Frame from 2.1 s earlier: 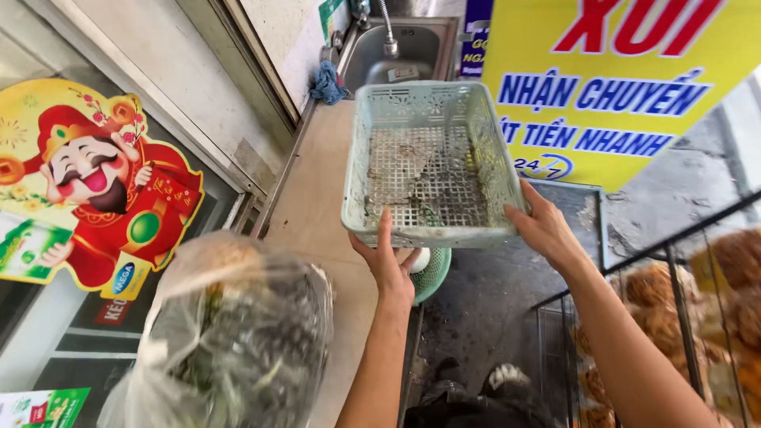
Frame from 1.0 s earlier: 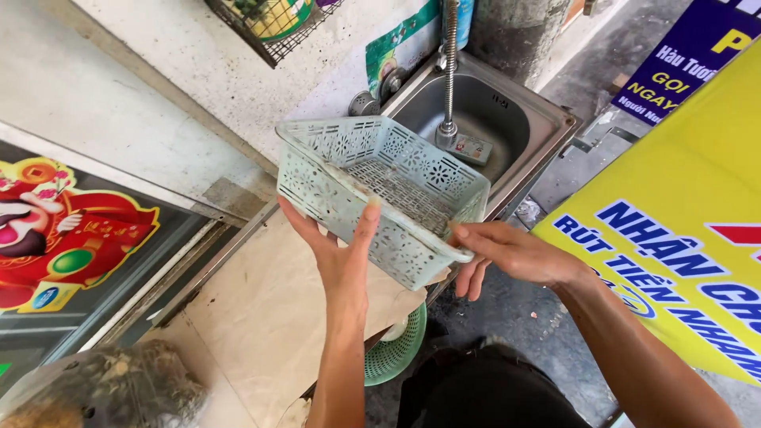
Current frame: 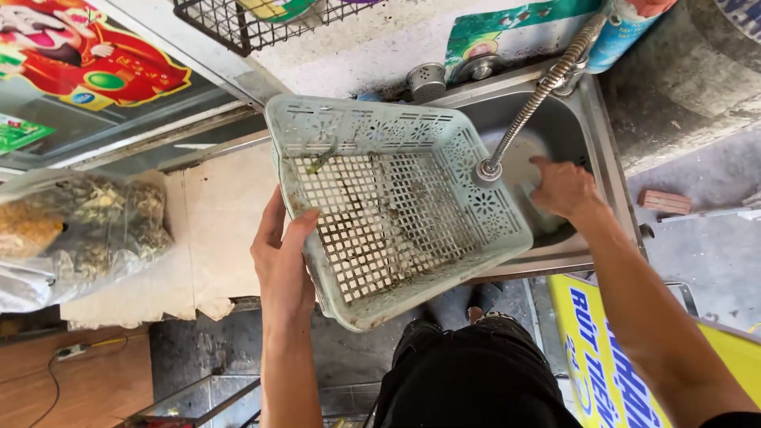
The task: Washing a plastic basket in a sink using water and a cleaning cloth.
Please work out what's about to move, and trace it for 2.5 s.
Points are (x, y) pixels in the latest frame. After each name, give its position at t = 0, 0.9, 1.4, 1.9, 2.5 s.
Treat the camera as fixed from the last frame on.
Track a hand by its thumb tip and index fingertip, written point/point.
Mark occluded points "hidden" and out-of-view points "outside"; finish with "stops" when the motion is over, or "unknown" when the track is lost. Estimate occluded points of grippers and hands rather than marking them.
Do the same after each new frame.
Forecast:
pale blue rectangular plastic basket: (386, 212) (409, 205) (403, 213) (401, 211) (410, 204)
small pale blue scrub brush: (542, 212) (539, 162) (526, 10) hidden hidden
chrome faucet lever: (564, 78) (564, 78) (564, 78) (564, 78) (544, 91)
left hand: (310, 213)/(291, 180) (335, 200)/(327, 176) stops
right hand: (534, 203)/(533, 166) (527, 190)/(514, 158) (471, 106)/outside unknown

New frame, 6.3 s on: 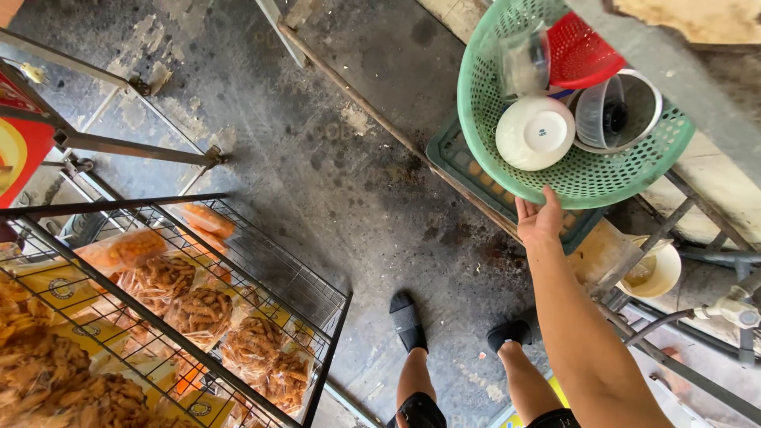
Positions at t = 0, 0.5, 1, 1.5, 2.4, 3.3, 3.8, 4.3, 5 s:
round green colander with dishes: (577, 95) (529, 179) (529, 179) hidden hidden hidden hidden hidden hidden
right hand: (548, 188)/(547, 187) outside unknown

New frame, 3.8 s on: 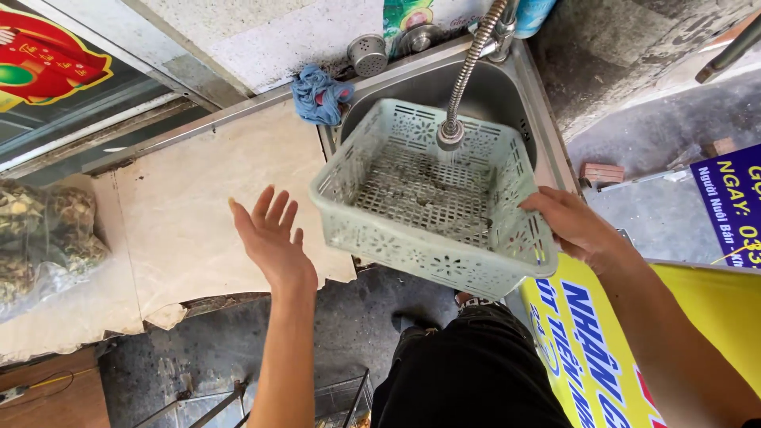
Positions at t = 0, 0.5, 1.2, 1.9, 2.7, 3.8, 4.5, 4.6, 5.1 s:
pale blue rectangular plastic basket: (430, 196) (405, 189) (375, 156) (381, 156) (383, 152) (327, 141) (313, 157) (307, 163) (290, 182)
flexible metal faucet with spray head: (449, 134) (449, 134) (449, 134) (400, 118) (443, 156) (456, 136) stops
chrome faucet lever: (492, 43) (492, 43) (492, 43) (492, 43) (492, 43) (492, 43) (492, 25) (494, 28) (489, 47)
left hand: (241, 204)/(276, 183) (373, 198)/(314, 195) (318, 138)/(286, 116) (314, 139)/(287, 113) (320, 129)/(290, 109) (283, 143)/(210, 78) (263, 205)/(186, 145) (250, 211)/(178, 158) (249, 257)/(172, 223)
right hand: (517, 204)/(503, 203) (484, 160)/(505, 168) (475, 127)/(481, 111) (395, 137)/(390, 116) (435, 157)/(430, 151) (472, 140)/(452, 114) (481, 56)/(478, 28) (484, 72)/(479, 29) (441, 186)/(431, 179)

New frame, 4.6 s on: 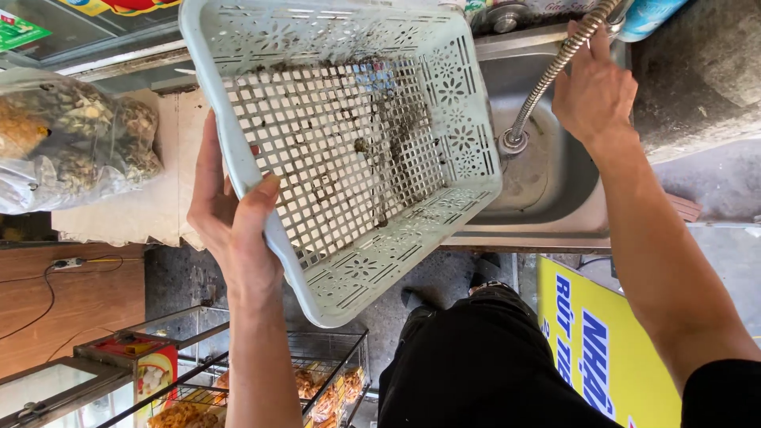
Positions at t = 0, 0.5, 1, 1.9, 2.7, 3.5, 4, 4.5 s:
pale blue rectangular plastic basket: (342, 149) (337, 158) (297, 153) (261, 143) (304, 158) (311, 153) stops
chrome faucet lever: (594, 26) (583, 52) stops
green leaf scrap: hidden hidden (456, 153) (480, 146) (524, 129) (462, 177) (319, 99) outside
left hand: (274, 190)/(220, 118) (268, 228)/(207, 176) (165, 220)/(190, 196) (111, 181)/(137, 163) (177, 181)/(186, 173) unknown
right hand: (566, 77)/(576, 26) (482, 190)/(474, 178) (417, 208)/(423, 188) (435, 167)/(457, 159) (504, 157)/(524, 141) (460, 175)/(458, 165) (305, 99)/(305, 95) outside

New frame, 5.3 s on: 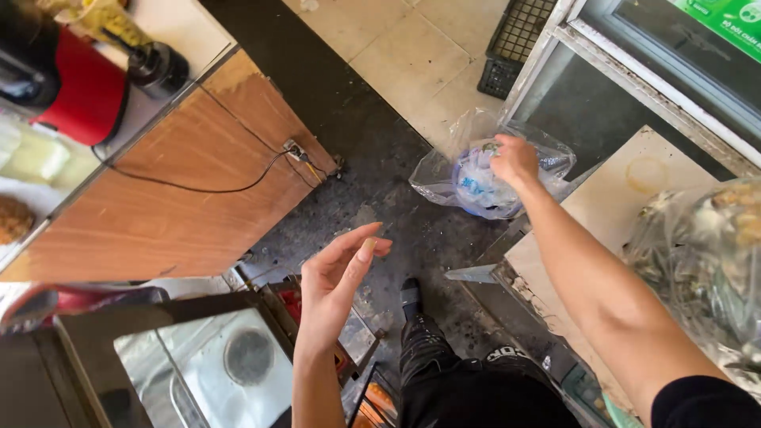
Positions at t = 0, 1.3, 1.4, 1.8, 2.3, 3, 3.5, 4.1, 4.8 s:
left hand: (373, 250)/(381, 229) outside outside outside outside outside outside outside outside
right hand: (492, 156)/(494, 138) outside outside outside outside outside outside outside outside

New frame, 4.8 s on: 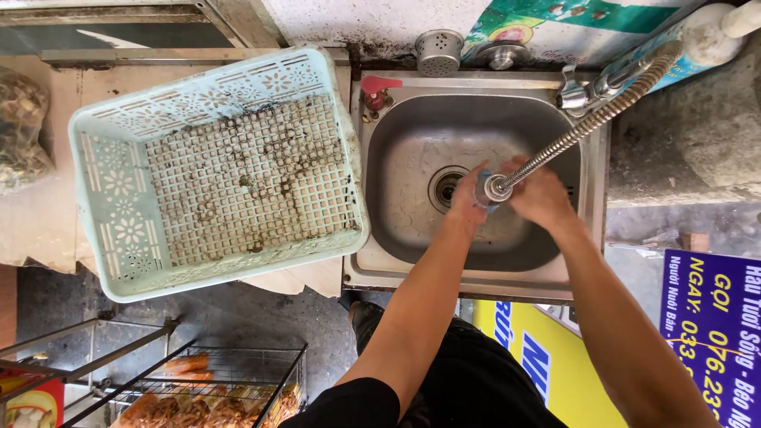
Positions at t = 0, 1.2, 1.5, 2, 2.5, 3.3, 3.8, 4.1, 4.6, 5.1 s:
flexible metal faucet with spray head: (495, 188) (495, 188) (495, 188) (495, 188) (495, 188) (495, 188) (495, 188) (496, 191) (459, 151) (459, 151)
blue cleaning cloth: (484, 190) (437, 155) (427, 132) (395, 128) (415, 138) (469, 196) (450, 203) (419, 186) (461, 193) (491, 193)
left hand: (483, 165)/(496, 167) (405, 128)/(426, 133) (401, 132)/(418, 108) (358, 130)/(373, 102) (384, 129)/(400, 113) (455, 173)/(472, 174) (440, 179)/(455, 182) (402, 168)/(417, 164) (452, 174)/(472, 169) (476, 165)/(500, 165)
right hand: (506, 179)/(507, 162) (416, 129)/(428, 129) (361, 91)/(364, 81) (362, 83)/(369, 85) (410, 88)/(405, 77) (557, 113)/(581, 65) (562, 102)/(568, 86) (514, 198)/(511, 161) (468, 173)/(481, 146) (482, 167)/(483, 151)

